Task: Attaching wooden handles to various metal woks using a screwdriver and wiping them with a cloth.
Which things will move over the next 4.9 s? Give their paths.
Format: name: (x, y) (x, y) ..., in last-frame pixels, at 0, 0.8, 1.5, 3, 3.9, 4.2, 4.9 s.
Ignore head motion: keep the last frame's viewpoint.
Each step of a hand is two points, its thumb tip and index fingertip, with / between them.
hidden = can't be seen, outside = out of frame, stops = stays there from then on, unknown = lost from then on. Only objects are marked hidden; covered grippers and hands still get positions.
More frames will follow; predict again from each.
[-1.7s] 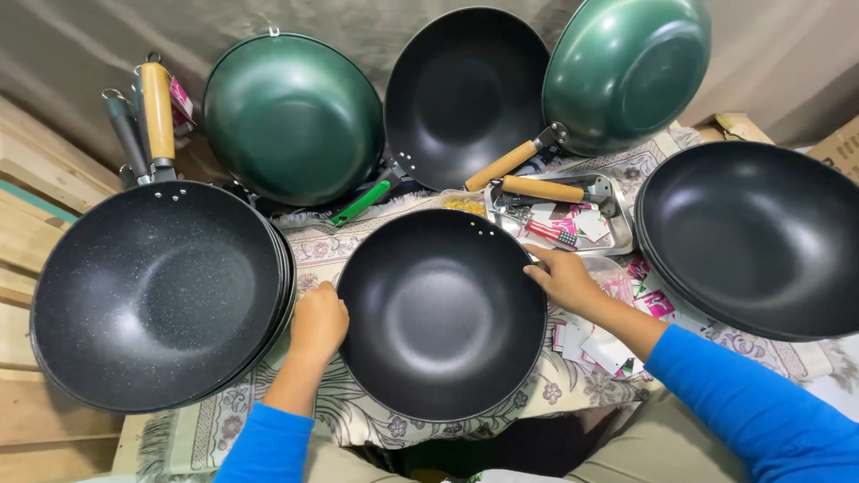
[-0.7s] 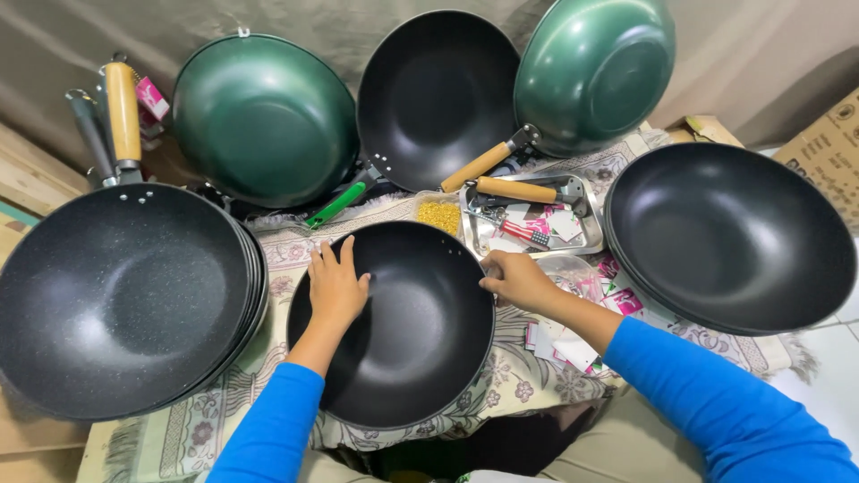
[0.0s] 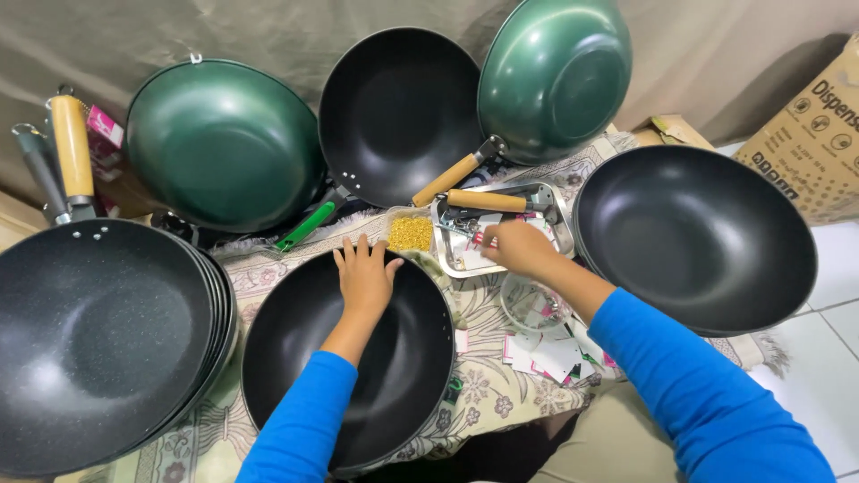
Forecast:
green wok with black interior: (352, 357) (348, 347) (348, 347) (372, 355) (353, 311) (372, 315) (375, 343)
wooden handle with black hanging loop: (490, 201) (484, 208) (467, 154) (502, 216) (562, 146) (552, 131) (470, 194)
left hand: (400, 263)/(384, 244) (501, 217)/(482, 215) (480, 233)/(464, 215) (483, 364)/(457, 329) (374, 333)/(382, 316) (306, 320)/(326, 314) (325, 322)/(341, 332)
right hand: (487, 255)/(487, 248) (515, 222)/(505, 204) (467, 200)/(470, 183) (451, 282)/(466, 248) (484, 213)/(506, 177) (474, 212)/(493, 167) (384, 298)/(384, 273)

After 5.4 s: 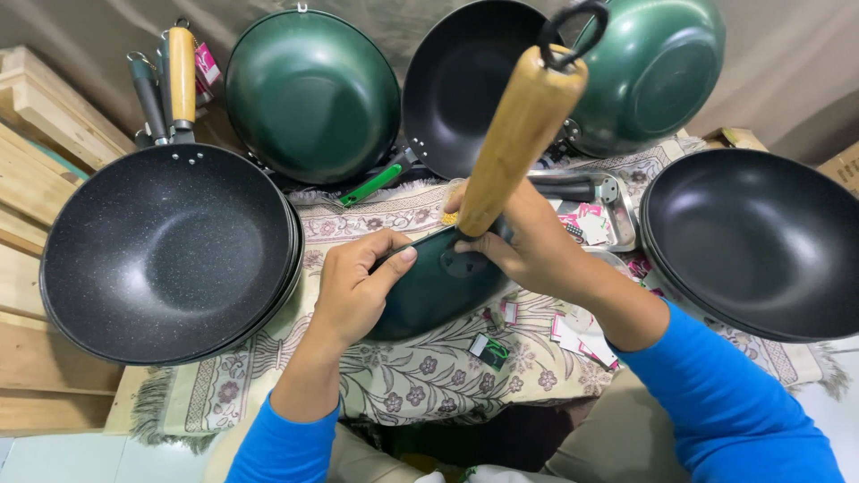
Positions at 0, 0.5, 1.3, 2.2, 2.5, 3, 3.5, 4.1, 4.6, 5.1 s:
green wok with black interior: (429, 288) (419, 288) (426, 292) (432, 290) (429, 287) (429, 282) (427, 284) (422, 285) (421, 277) (384, 240)
wooden handle with black hanging loop: (517, 141) (502, 151) (504, 179) (501, 182) (495, 190) (461, 170) (467, 175) (473, 186) (473, 178) (322, 109)
left hand: (406, 244)/(419, 259) (405, 245)/(411, 261) (421, 246)/(416, 260) (425, 260)/(417, 262) (430, 270)/(419, 262) (421, 261)/(406, 259) (426, 264)/(409, 261) (427, 262)/(413, 266) (420, 252)/(407, 257) (371, 222)/(354, 236)
right hand: (454, 238)/(459, 214) (446, 230)/(445, 211) (442, 242)/(447, 246) (441, 242)/(444, 241) (440, 249)/(445, 249) (458, 239)/(446, 220) (447, 257)/(436, 229) (446, 262)/(436, 236) (445, 251)/(439, 219) (541, 236)/(540, 217)

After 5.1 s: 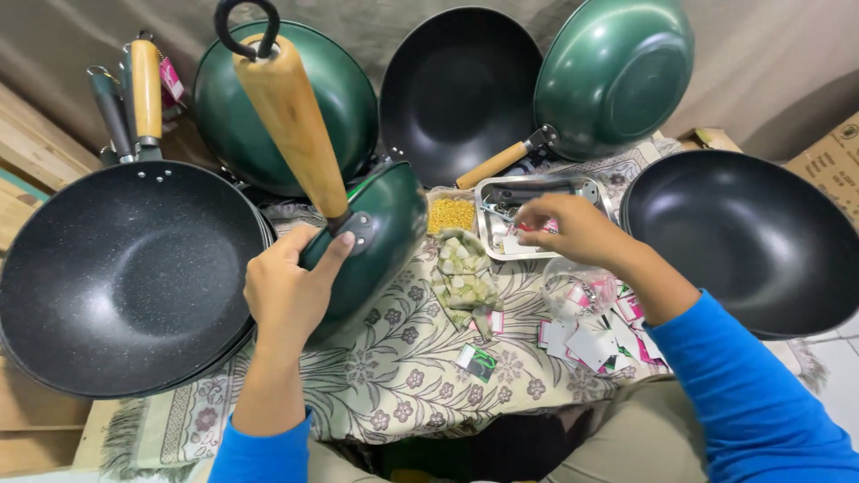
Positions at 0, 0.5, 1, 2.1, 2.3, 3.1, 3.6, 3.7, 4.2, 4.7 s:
wooden handle with black hanging loop: (295, 127) (307, 119) (292, 116) (293, 115) (307, 115) (329, 129) (348, 145) (347, 151) (354, 166) (362, 167)
small metal screw: hidden hidden hidden hidden hidden hidden (446, 183) (404, 151) hidden hidden
left hand: (350, 239)/(333, 254) (349, 225)/(329, 249) (346, 224)/(327, 245) (348, 222)/(327, 243) (351, 221)/(329, 244) (348, 225)/(332, 247) (345, 227)/(332, 252) (345, 227)/(330, 253) stops
right hand: (523, 245)/(520, 226) (574, 309)/(568, 300) (590, 269)/(589, 256) (581, 250)/(578, 241) (562, 271)/(555, 273) (554, 275)/(548, 272) (451, 189)/(450, 178) (415, 163)/(410, 149) (348, 219)/(335, 228) (352, 227)/(359, 232)

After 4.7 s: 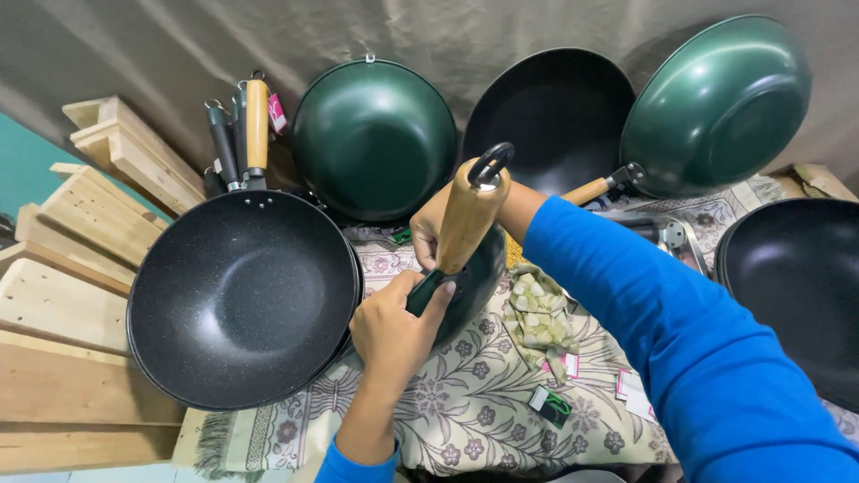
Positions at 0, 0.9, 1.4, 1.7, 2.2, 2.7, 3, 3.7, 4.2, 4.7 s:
green wok with black interior: (459, 293) (462, 291) (461, 297) (462, 303) (451, 318) (430, 294) (430, 293) (429, 288) (450, 305) (453, 298)
wooden handle with black hanging loop: (470, 217) (466, 216) (456, 211) (470, 216) (504, 222) (520, 249) (516, 251) (509, 253) (452, 222) (467, 230)
left hand: (451, 283)/(429, 301) (450, 277)/(431, 297) (446, 277)/(429, 296) (451, 287)/(442, 302) (470, 290)/(457, 318) (475, 299)/(463, 296) (475, 300)/(462, 296) (471, 296)/(457, 297) (459, 276)/(444, 283) (462, 280)/(451, 285)
right hand: (444, 267)/(451, 272) (439, 256)/(412, 261) (467, 281)/(421, 265) (470, 281)/(438, 269) (483, 269)/(451, 262) (490, 271)/(463, 273) (486, 272)/(480, 273) (499, 273)/(481, 246) (645, 336)/(637, 329) (643, 336)/(640, 337)

